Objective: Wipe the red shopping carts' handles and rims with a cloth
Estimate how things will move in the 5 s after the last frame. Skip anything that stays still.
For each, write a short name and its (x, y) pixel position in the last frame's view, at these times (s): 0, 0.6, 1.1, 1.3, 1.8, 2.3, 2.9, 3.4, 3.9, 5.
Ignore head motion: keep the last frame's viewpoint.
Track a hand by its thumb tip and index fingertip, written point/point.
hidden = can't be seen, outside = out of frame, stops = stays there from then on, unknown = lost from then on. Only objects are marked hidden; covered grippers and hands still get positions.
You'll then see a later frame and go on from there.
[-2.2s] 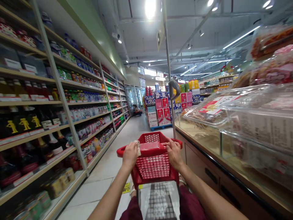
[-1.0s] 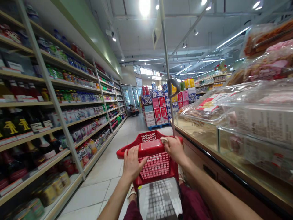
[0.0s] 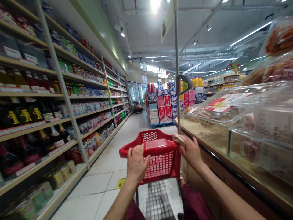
small red shopping cart: (156, 156) (157, 156) (154, 156) (153, 155) (148, 155) stops
white cloth: (178, 140) (168, 142) (166, 143) (180, 137) (164, 141) (154, 143) (161, 142) (176, 137) (175, 137) (160, 142)
left hand: (148, 154)/(145, 144) (147, 152)/(146, 144) (146, 153)/(144, 144) (145, 153)/(143, 145) (143, 153)/(141, 145) (141, 154)/(140, 146) stops
right hand: (179, 145)/(176, 137) (174, 147)/(169, 139) (172, 148)/(168, 141) (180, 144)/(177, 137) (169, 146)/(165, 140) (160, 149)/(155, 143) (166, 148)/(161, 140) (174, 141)/(171, 134) (175, 141)/(172, 135) (167, 147)/(160, 140)

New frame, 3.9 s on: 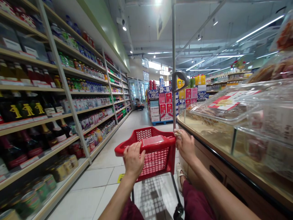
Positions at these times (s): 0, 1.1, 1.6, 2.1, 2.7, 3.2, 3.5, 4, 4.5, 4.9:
white cloth: (178, 134) (163, 139) (177, 134) (179, 132) (158, 139) (164, 136) (154, 142) (164, 137) (172, 134) (174, 134)
right hand: (177, 139)/(174, 132) (169, 144)/(162, 137) (177, 137)/(173, 131) (179, 137)/(175, 130) (164, 143)/(158, 137) (167, 141)/(162, 134) (161, 145)/(155, 138) (166, 141)/(161, 134) (171, 139)/(167, 132) (172, 138)/(169, 132)

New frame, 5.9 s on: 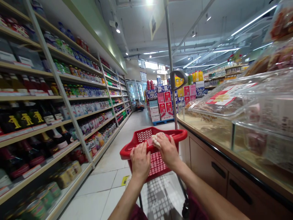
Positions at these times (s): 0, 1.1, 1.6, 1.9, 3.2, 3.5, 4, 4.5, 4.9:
small red shopping cart: (154, 152) (154, 152) (154, 152) (154, 151) (149, 152) (147, 154) (142, 152) (144, 156) (144, 157)
white cloth: (156, 140) (154, 142) (153, 142) (157, 139) (149, 138) (158, 134) (150, 141) (169, 138) (172, 136)
left hand: (148, 151)/(147, 143) (149, 151)/(148, 142) (149, 151)/(149, 142) (149, 151)/(149, 142) (142, 148)/(139, 143) (140, 147)/(138, 144) (145, 150)/(146, 142) (160, 152)/(157, 145) (151, 160)/(147, 150)
right hand: (161, 144)/(155, 138) (160, 145)/(154, 138) (160, 144)/(154, 138) (161, 143)/(156, 137) (155, 140)/(149, 135) (161, 137)/(156, 133) (155, 143)/(148, 139) (172, 143)/(166, 137) (174, 141)/(168, 136)

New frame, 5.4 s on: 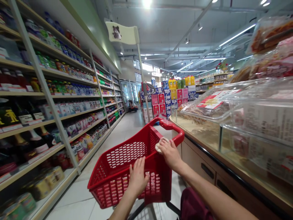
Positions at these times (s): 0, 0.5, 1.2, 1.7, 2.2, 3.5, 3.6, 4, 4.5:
small red shopping cart: (139, 163) (141, 163) (144, 164) (145, 164) (144, 163) (142, 163) (143, 166) (141, 167) (140, 165)
white cloth: (160, 145) (170, 140) (156, 155) (173, 143) (185, 140) (160, 156) (159, 176) (125, 200) (110, 197)
left hand: (146, 173)/(144, 158) (149, 179)/(148, 159) (147, 180)/(145, 162) (147, 181)/(146, 162) (146, 180)/(145, 161) (135, 188)/(136, 167) (130, 190)/(131, 170) (97, 206)/(103, 183) (89, 209)/(99, 186)
right hand: (166, 146)/(160, 143) (171, 144)/(165, 139) (160, 157)/(154, 155) (177, 146)/(170, 141) (187, 151)/(182, 143) (165, 168)/(157, 163) (161, 178)/(154, 174) (121, 203)/(116, 202) (115, 205)/(108, 201)

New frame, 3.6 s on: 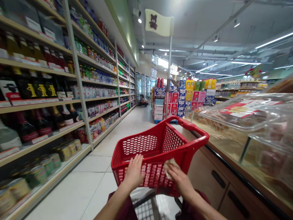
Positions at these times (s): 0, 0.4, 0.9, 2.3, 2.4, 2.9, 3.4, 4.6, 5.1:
white cloth: (170, 167) (137, 178) (125, 172) (159, 165) (159, 164) (162, 159) (161, 149) (184, 156) (192, 156)
left hand: (142, 172)/(144, 156) (114, 176)/(119, 160) (107, 177)/(115, 162) (158, 167)/(157, 171) (160, 169)/(159, 170) (161, 173)/(163, 168) (142, 168)/(145, 154) stops
right hand: (171, 169)/(165, 164) (134, 180)/(129, 178) (128, 180)/(123, 175) (163, 164)/(160, 154) (164, 166)/(160, 155) (166, 166)/(160, 161) (163, 164)/(157, 158) (188, 167)/(178, 162) (198, 160)/(188, 154)

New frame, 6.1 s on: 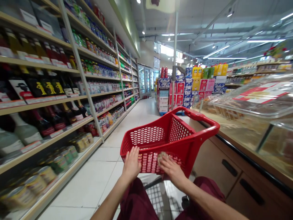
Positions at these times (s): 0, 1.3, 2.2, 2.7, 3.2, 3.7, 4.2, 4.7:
white cloth: (162, 159) (159, 144) (187, 153) (183, 132) (198, 125) (210, 120) (195, 128) (191, 129)
left hand: (137, 163)/(139, 148) (142, 158)/(148, 145) (159, 157)/(163, 143) (157, 159)/(163, 143) (158, 160)/(163, 143) stops
right hand: (162, 166)/(156, 162) (162, 161)/(156, 155) (190, 160)/(183, 154) (187, 140)/(179, 136) (203, 133)/(193, 128) (211, 132)/(201, 124) (203, 138)/(193, 130) (199, 134)/(190, 131)

